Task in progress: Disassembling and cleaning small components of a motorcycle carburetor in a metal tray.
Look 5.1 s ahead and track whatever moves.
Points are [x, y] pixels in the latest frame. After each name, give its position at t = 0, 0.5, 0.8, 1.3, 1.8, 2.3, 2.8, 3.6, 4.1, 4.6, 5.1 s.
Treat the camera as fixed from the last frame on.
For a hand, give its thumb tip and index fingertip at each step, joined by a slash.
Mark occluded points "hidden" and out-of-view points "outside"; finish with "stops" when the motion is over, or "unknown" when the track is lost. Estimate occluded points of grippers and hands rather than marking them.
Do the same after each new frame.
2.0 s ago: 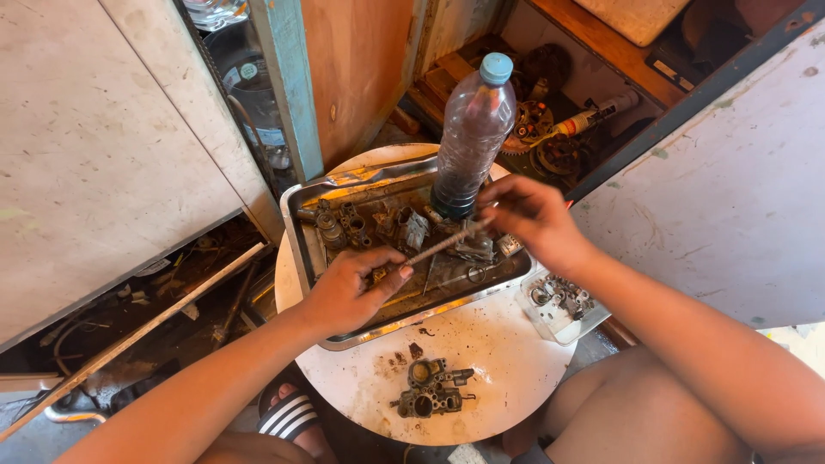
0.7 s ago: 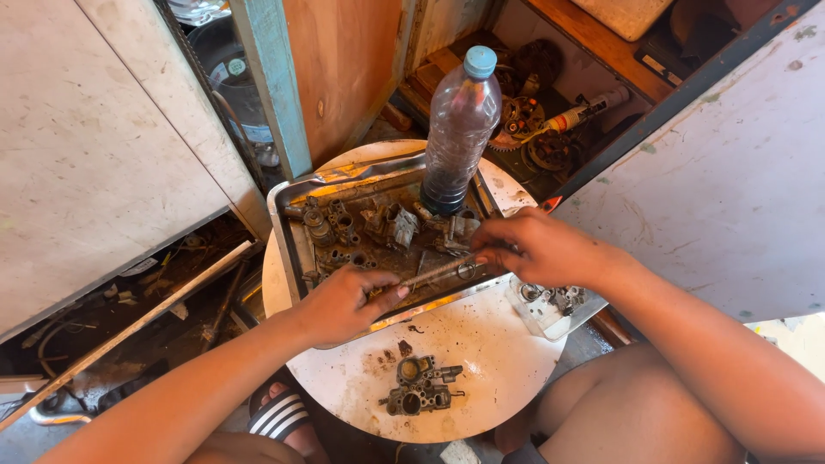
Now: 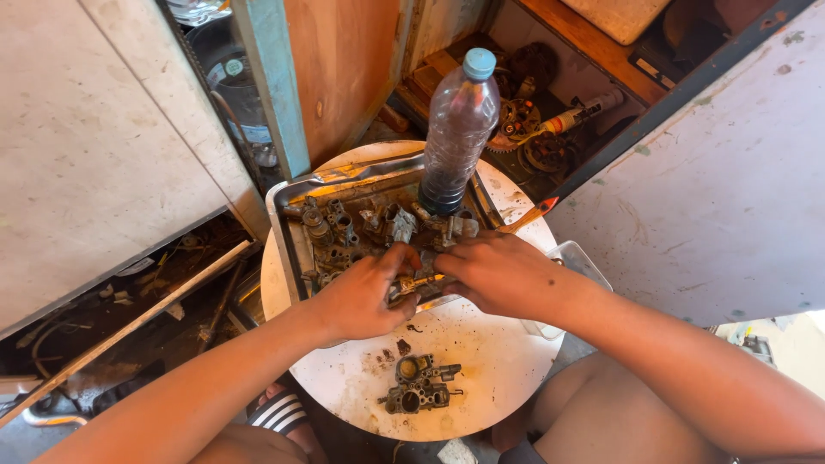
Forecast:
long screwdriver with yellowish handle: [423, 280] [418, 263] [412, 268] [409, 255] [412, 250] [422, 258] [411, 197] [434, 268] [409, 208] [442, 265] [460, 263]
left hand: [416, 303]/[420, 267] [406, 276]/[401, 256] [412, 282]/[406, 261] [387, 270]/[394, 283] [388, 261]/[389, 279] [399, 261]/[405, 279] [383, 215]/[400, 235] [438, 297]/[426, 304] [401, 268]/[373, 195] [334, 244]/[306, 203] [329, 234]/[311, 202]
right hand: [448, 291]/[447, 274] [438, 268]/[437, 265] [436, 268]/[440, 277] [450, 235]/[445, 198] [410, 261]/[396, 250] [403, 271]/[406, 247] [386, 243]/[372, 202] [466, 198]/[484, 251] [396, 234]/[383, 211] [475, 272]/[466, 269] [491, 272]/[484, 268]

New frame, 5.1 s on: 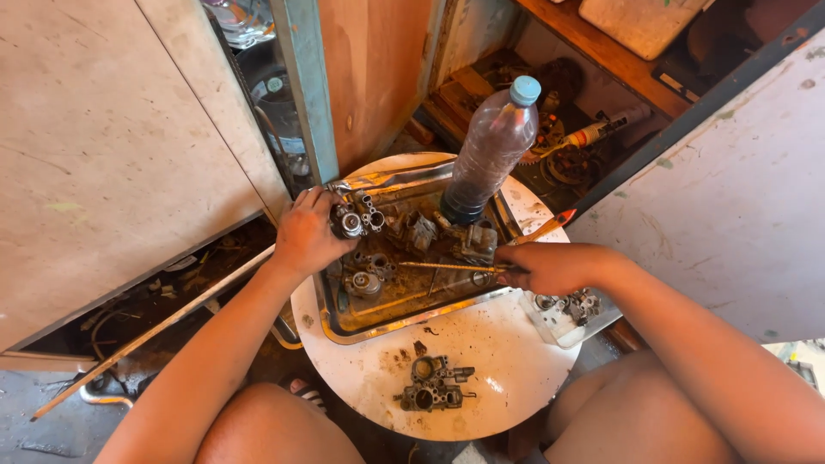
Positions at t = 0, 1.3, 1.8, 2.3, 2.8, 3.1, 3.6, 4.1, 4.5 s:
long screwdriver with yellowish handle: [474, 268] [504, 230] [484, 238] [478, 242] [479, 253] [475, 254] [468, 249] [468, 243] [471, 243]
grimy carburetor body with round cap: [355, 219] [395, 254] [395, 267] [397, 265] [397, 289] [390, 292] [382, 278] stops
left hand: [354, 238]/[339, 209] [412, 280]/[397, 242] [406, 292]/[397, 251] [410, 290]/[398, 248] [410, 320]/[398, 274] [403, 328]/[392, 277] [397, 305]/[381, 260] [397, 314]/[382, 266] [392, 304]/[383, 257]
right hand: [503, 277]/[498, 274] [533, 239]/[532, 229] [511, 243]/[507, 235] [506, 242]/[501, 236] [502, 256]/[499, 245] [494, 260]/[485, 242] [506, 221]/[503, 240] [500, 252]/[497, 227] [499, 230]/[502, 234]

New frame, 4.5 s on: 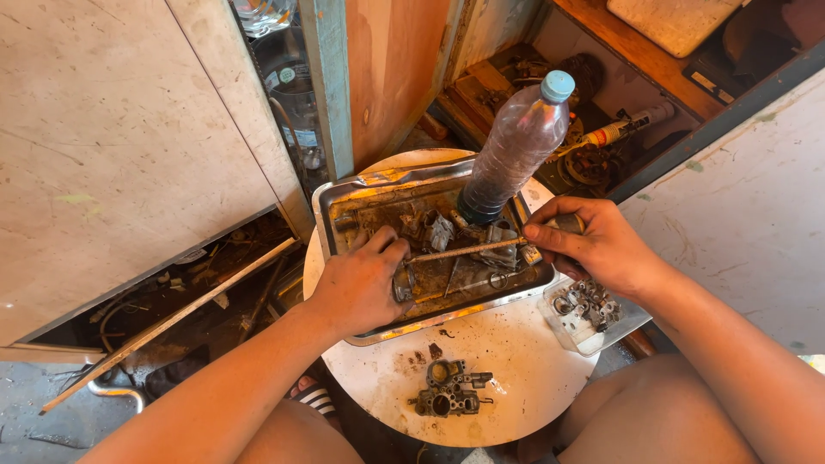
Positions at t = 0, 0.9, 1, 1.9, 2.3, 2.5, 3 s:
long screwdriver with yellowish handle: [496, 245] [496, 244] [497, 237] [494, 227] [492, 231] [496, 237] [499, 230]
right hand: [528, 232]/[529, 236] [544, 218]/[544, 204] [547, 206]/[546, 202] [550, 215]/[553, 189] [564, 190]/[538, 197] [554, 192]/[548, 222] [560, 186]/[537, 192]

